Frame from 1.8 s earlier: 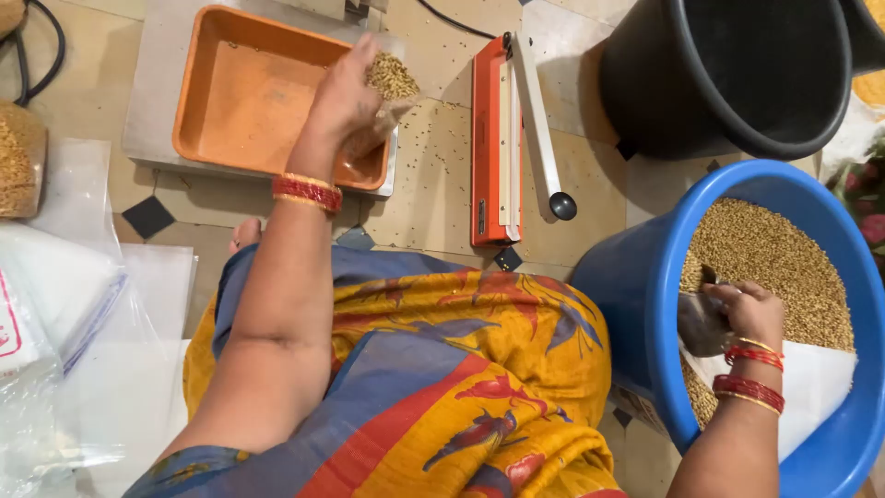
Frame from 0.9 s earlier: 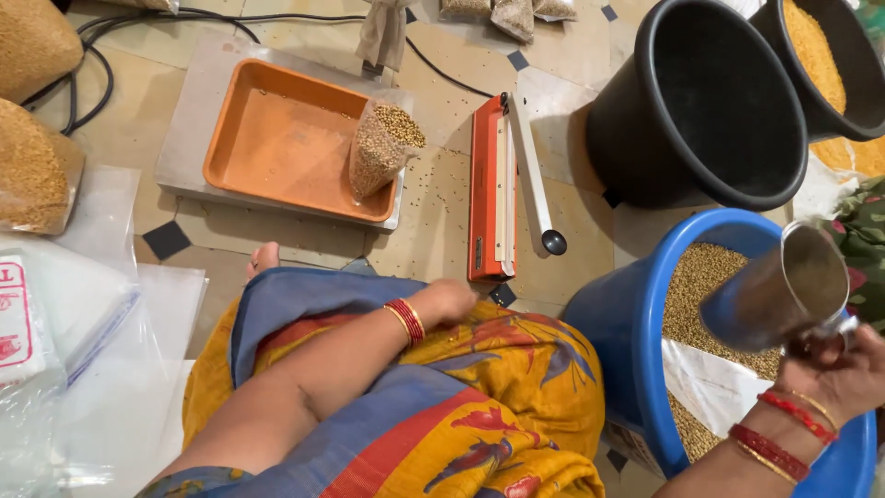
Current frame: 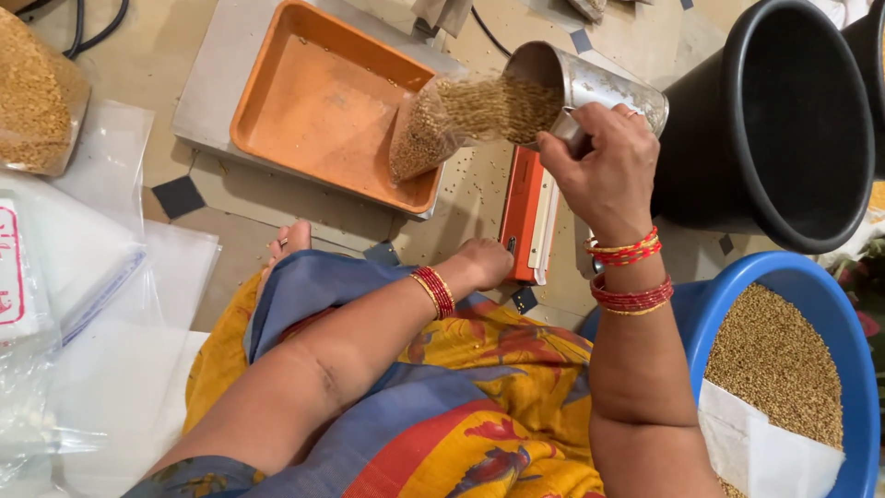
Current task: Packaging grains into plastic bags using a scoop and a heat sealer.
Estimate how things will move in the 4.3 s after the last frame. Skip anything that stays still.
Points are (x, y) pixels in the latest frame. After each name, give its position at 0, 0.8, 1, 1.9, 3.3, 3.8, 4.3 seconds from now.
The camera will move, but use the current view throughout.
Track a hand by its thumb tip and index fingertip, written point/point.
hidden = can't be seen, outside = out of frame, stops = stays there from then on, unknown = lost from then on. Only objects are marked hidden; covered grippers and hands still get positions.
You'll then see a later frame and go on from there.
steel scoop mug: (584, 100) (735, 215) (818, 340) (735, 375) stops
small clear bag of grain: (426, 130) (426, 130) (426, 130) (428, 129) (449, 116) (449, 116) (438, 115)
left hand: (489, 271)/(490, 275) (501, 268)/(497, 273) (489, 270)/(492, 270) (508, 264)/(510, 264) (506, 264)/(506, 262) (512, 258)/(512, 253) (509, 258)/(511, 254)
right hand: (543, 140)/(575, 145) (812, 238)/(817, 243) (836, 353)/(844, 358) (439, 113)/(429, 86) (793, 343)/(783, 358) (491, 95)/(482, 84) (469, 59)/(459, 62)

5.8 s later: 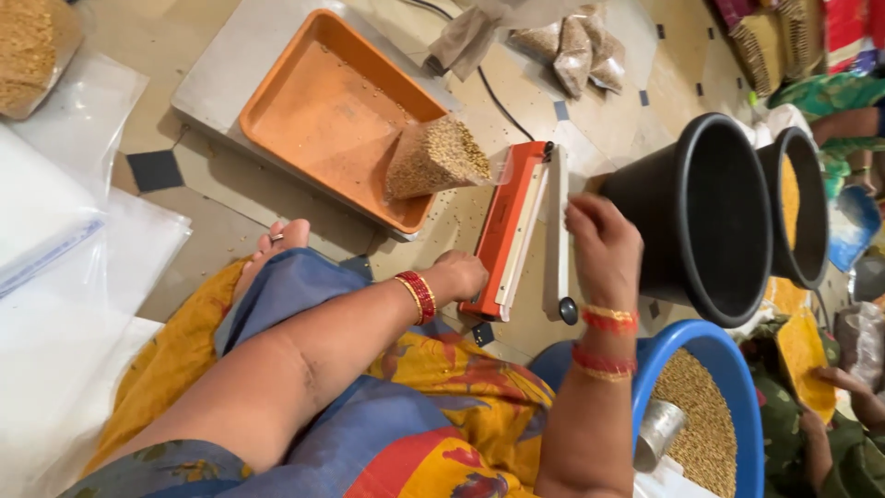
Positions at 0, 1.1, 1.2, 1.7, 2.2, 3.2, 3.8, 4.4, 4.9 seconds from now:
small clear bag of grain: (437, 158) (437, 158) (437, 158) (437, 158) (437, 158) (475, 143) (521, 284) (449, 272) (467, 258)
left hand: (461, 289)/(465, 290) (464, 279)/(465, 282) (459, 280)/(462, 283) (444, 285)/(447, 288) (448, 271)/(442, 276) (467, 155)/(455, 155) (522, 282)/(505, 268) (453, 248)/(444, 245) (457, 245)/(448, 241)
right hand: (575, 212)/(575, 202) (693, 243)/(682, 243) (748, 342)/(734, 333) (648, 364)/(650, 353) (472, 257)/(465, 255) (461, 256)/(451, 260) (544, 257)/(506, 234) (456, 265)/(455, 253) (476, 256)/(475, 257)

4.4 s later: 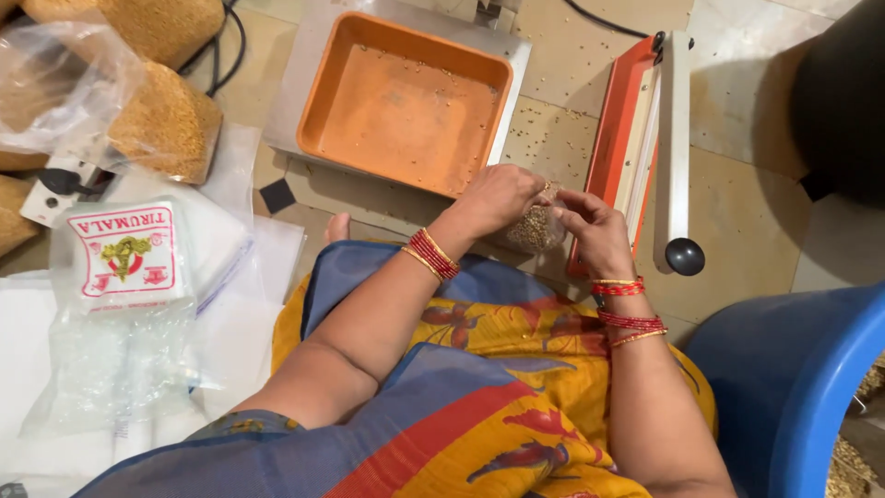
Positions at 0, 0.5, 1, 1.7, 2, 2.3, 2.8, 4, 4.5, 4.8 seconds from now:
small clear bag of grain: (536, 221) (551, 200) (540, 206) (548, 195) (542, 194) (547, 199) (538, 206) (514, 223) (530, 216) (527, 222)
left hand: (539, 194)/(531, 192) (541, 189)/(533, 188) (540, 185)/(540, 181) (535, 162)/(532, 165) (536, 163)/(533, 169) (531, 151)/(534, 161) (521, 144)/(523, 159) (526, 161)/(522, 181) (534, 155)/(526, 178) (536, 163)/(527, 184)
right hand: (557, 212)/(557, 198) (581, 196)/(582, 197) (567, 198)/(568, 198) (599, 188)/(594, 197) (588, 191)/(586, 194) (590, 198)/(589, 205) (582, 210)/(584, 221) (530, 229)/(550, 218) (554, 246)/(561, 251) (547, 261)/(559, 265)

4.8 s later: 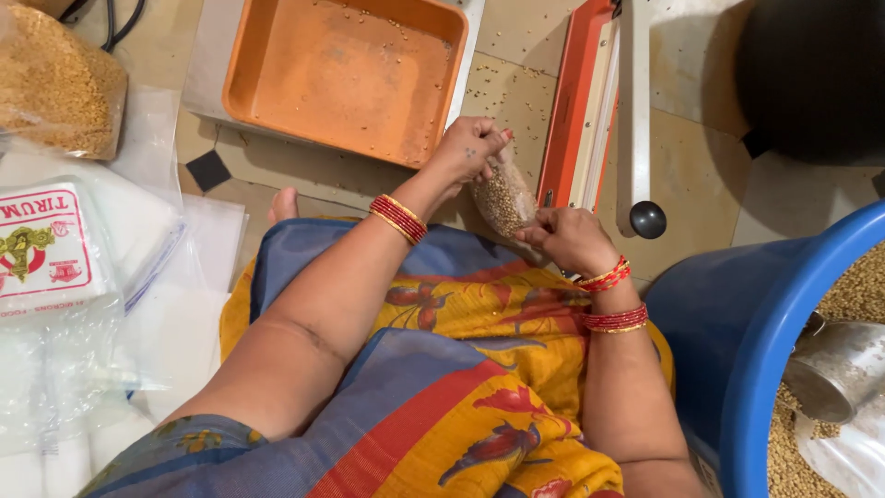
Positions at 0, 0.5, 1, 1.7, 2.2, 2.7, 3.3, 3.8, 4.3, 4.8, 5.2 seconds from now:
small clear bag of grain: (502, 195) (494, 197) (493, 207) (486, 204) (488, 201) (489, 201) (529, 184) (538, 174) (542, 157) (539, 150) (541, 149)
left hand: (510, 130)/(499, 152) (509, 125)/(499, 145) (510, 138)/(491, 154) (506, 132)/(487, 151) (505, 127)/(487, 147) (504, 125)/(489, 146) (510, 134)/(492, 125) (522, 169)/(497, 177) (525, 160)/(507, 148) (530, 157)/(518, 145) (535, 161)/(525, 144)
right hand: (521, 235)/(532, 238) (519, 240)/(538, 245) (518, 248)/(526, 254) (498, 202)/(512, 202) (503, 194)/(520, 196) (506, 192)/(517, 195) (569, 172)/(579, 178) (596, 168)/(598, 177) (599, 160)/(618, 154) (596, 156)/(593, 117) (600, 160)/(599, 124)

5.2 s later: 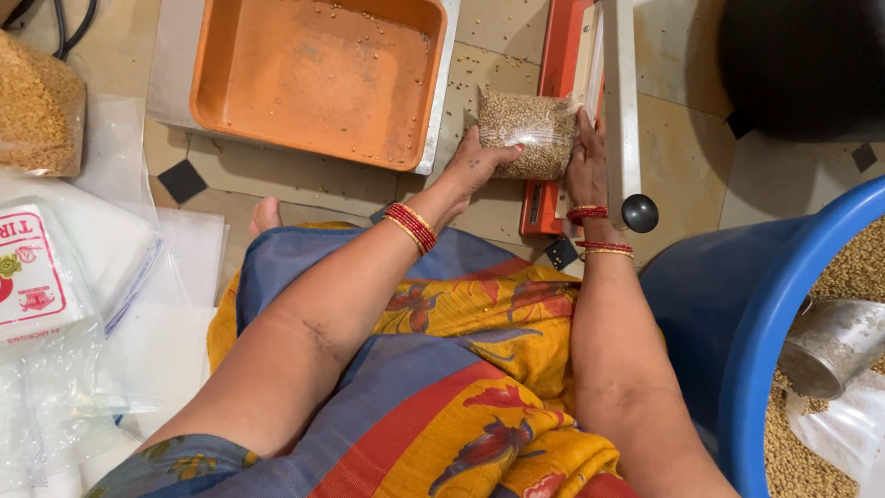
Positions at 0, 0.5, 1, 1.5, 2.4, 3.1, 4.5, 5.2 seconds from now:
orange heat sealer with white lever: (586, 100) (586, 100) (586, 100) (581, 99) (585, 116) (581, 118) (595, 111) (595, 111)
left hand: (521, 148)/(509, 131) (522, 151)/(499, 127) (521, 151)/(504, 129) (517, 156)/(503, 133) (512, 159)/(503, 125) (512, 160)/(506, 118) (522, 152)/(507, 106) (508, 141)/(499, 117)
right hand: (583, 145)/(581, 109) (578, 154)/(579, 127) (578, 217)/(568, 184) (666, 187)/(660, 176) (597, 179)/(604, 172) (587, 176)/(602, 177) (622, 177)/(633, 166) (569, 141)/(526, 138)

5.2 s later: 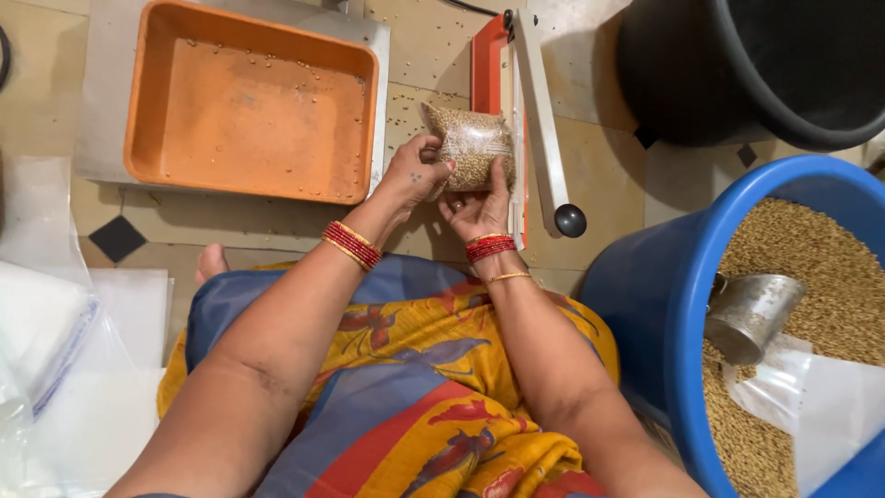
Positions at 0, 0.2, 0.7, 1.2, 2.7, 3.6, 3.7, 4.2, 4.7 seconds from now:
small clear bag of grain: (472, 148) (471, 147) (466, 121) (490, 138) (473, 182) hidden hidden hidden hidden
left hand: (453, 163)/(441, 143) (450, 154)/(440, 142) (410, 86)/(422, 88) (444, 150)/(438, 129) (459, 128)/(470, 137) (415, 101)/(421, 101) (413, 99)/(421, 102) (427, 116)/(431, 117) (479, 173)/(482, 173)
right hand: (508, 158)/(469, 159) (484, 159)/(472, 162) (466, 171)/(470, 173) (505, 157)/(505, 129) (483, 158)/(442, 155) (499, 186)/(480, 166) (556, 230)/(538, 210) (777, 361)/(774, 358) (711, 341)/(745, 351)

